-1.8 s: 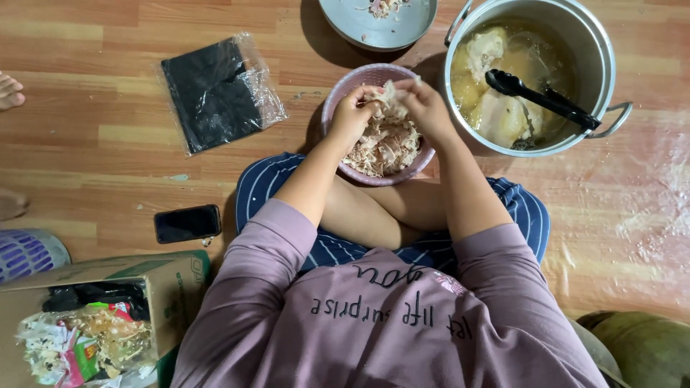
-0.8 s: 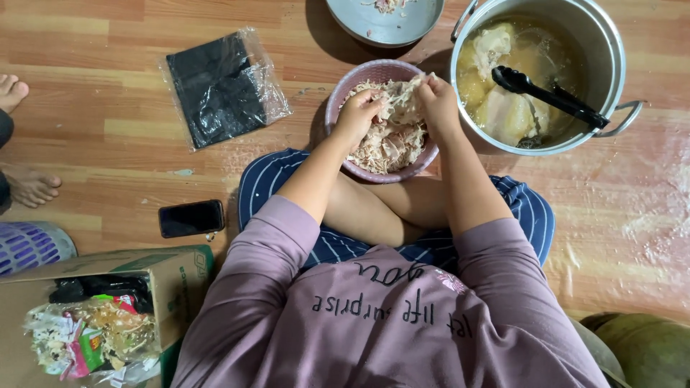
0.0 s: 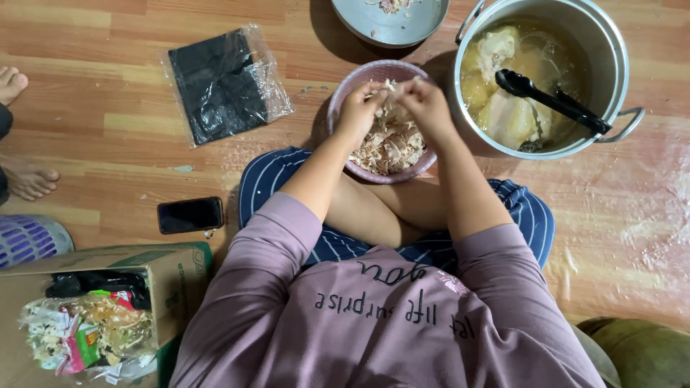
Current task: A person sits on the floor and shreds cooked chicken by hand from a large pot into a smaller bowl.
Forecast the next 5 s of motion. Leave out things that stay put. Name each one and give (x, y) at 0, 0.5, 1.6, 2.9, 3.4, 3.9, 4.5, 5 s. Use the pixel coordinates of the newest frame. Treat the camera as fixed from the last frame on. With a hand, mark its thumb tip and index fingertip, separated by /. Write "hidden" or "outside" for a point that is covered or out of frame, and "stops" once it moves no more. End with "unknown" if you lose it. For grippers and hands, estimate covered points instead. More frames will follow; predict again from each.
small piece of cooked chicken: (390, 97) (395, 99) (387, 92) (381, 100) (383, 99) (386, 101) (379, 100) (376, 114)
left hand: (385, 96)/(384, 88) (383, 95)/(383, 87) (380, 92)/(379, 85) (387, 107)/(382, 93) (384, 105)/(381, 100) (386, 107)/(382, 105) (377, 100)/(376, 101) (370, 122)/(375, 114)
right hand: (393, 98)/(394, 97) (413, 92)/(405, 93) (374, 104)/(383, 111) (390, 107)/(390, 96) (387, 109)/(389, 103) (394, 103)/(396, 97) (376, 107)/(381, 92) (394, 127)/(400, 113)

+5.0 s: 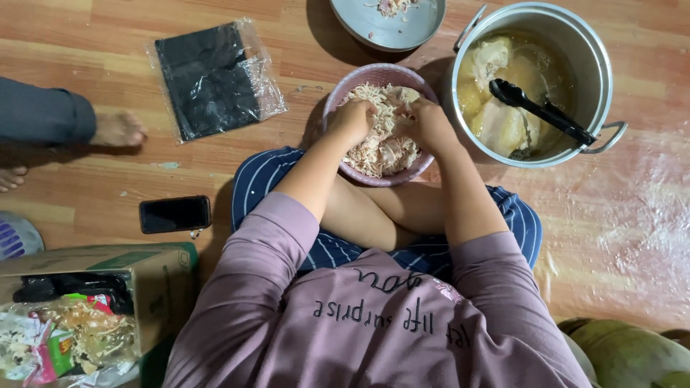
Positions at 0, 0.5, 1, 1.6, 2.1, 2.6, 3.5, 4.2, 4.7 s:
small piece of cooked chicken: (377, 116) (382, 103) hidden hidden hidden hidden hidden hidden hidden
large piece of cooked chicken: hidden hidden (388, 127) (370, 99) (373, 91) (400, 101) (385, 102) (378, 107) (381, 102)
chicken bone: hidden hidden hidden hidden hidden hidden hidden outside (373, 17)
left hand: (370, 124)/(375, 116) (365, 106)/(374, 91) (372, 130)/(374, 121) (369, 108)/(364, 99) (371, 95)/(370, 89) (400, 115)/(395, 117) (385, 118)/(379, 116) (373, 111)/(365, 120) (381, 113)/(370, 114)
right hand: (395, 131)/(402, 117) (395, 108)/(398, 97) (401, 125)/(410, 115) (386, 152)/(398, 140) (401, 138)/(406, 124) (397, 126)/(408, 114) (386, 130)/(401, 115) outside (402, 35)/(401, 20)

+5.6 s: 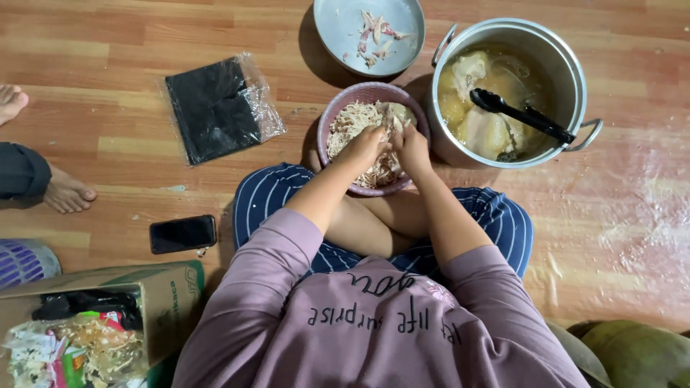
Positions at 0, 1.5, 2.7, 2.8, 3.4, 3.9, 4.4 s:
left hand: (388, 150)/(384, 140) (395, 132)/(396, 127) (390, 128)/(379, 122) (386, 125)/(380, 120) (390, 131)/(387, 124) (391, 127)/(390, 117) (387, 124)/(383, 111)
right hand: (395, 134)/(401, 139) (401, 128)/(404, 102) (400, 130)/(402, 125) (408, 131)/(403, 123) (401, 121)/(398, 116) (397, 128)/(398, 125) (411, 122)/(405, 120)

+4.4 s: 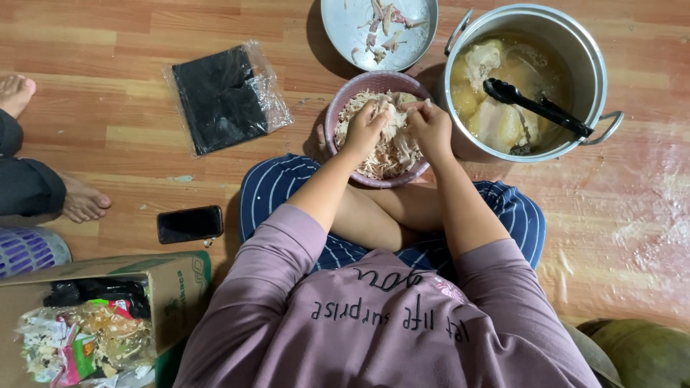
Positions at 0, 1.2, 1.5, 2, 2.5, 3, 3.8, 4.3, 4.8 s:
left hand: (386, 116)/(383, 102) (385, 121)/(385, 110) (394, 121)/(388, 109) (394, 120)/(386, 108) (391, 119)/(382, 112) (381, 115)/(379, 114) (380, 132)/(376, 129) (378, 130)/(378, 123) (380, 125)/(382, 116)
right hand: (411, 114)/(404, 112) (416, 116)/(411, 110) (400, 119)/(407, 120) (397, 122)/(403, 121) (402, 122)/(399, 115) (390, 117)/(394, 120) (402, 113)/(402, 116) (402, 129)/(397, 115) (391, 121)/(395, 121)

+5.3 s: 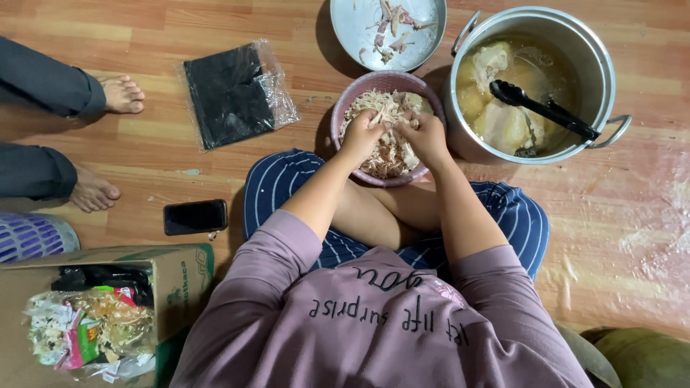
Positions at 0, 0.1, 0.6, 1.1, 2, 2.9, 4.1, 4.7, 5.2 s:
right hand: (398, 126)/(400, 126) (409, 116)/(407, 121) (412, 113)/(410, 112) (400, 117)/(401, 117) (409, 118)/(408, 116) (397, 130)/(399, 125) (396, 124)/(400, 118) (396, 122)/(403, 117) (406, 110)/(412, 100)

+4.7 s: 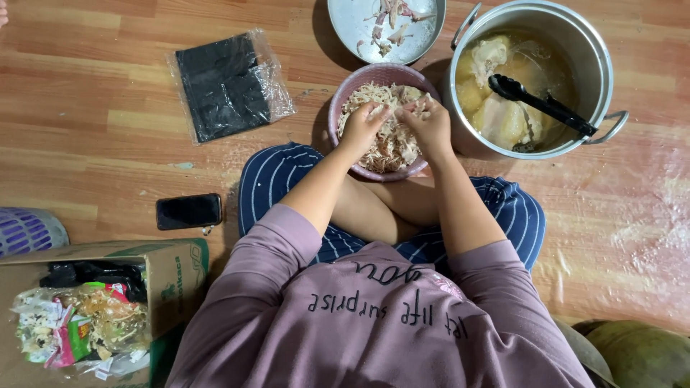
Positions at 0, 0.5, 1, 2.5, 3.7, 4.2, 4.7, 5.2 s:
large piece of cooked chicken: (388, 115) (386, 109) (386, 107) (380, 112) (373, 104) (388, 108) (385, 107) (378, 108)
left hand: (388, 112)/(385, 113) (381, 116)/(379, 110) (386, 109)/(374, 100) (387, 119)/(371, 104) (374, 106)/(370, 96) (378, 100)/(372, 104) (391, 110)/(379, 102) (381, 111)/(371, 98)
right hand: (394, 117)/(401, 111) (406, 104)/(412, 95) (395, 118)/(402, 101) (399, 110)/(399, 110) (386, 114)/(389, 106) (416, 111)/(417, 109) (394, 114)/(399, 111) (397, 125)/(390, 98)

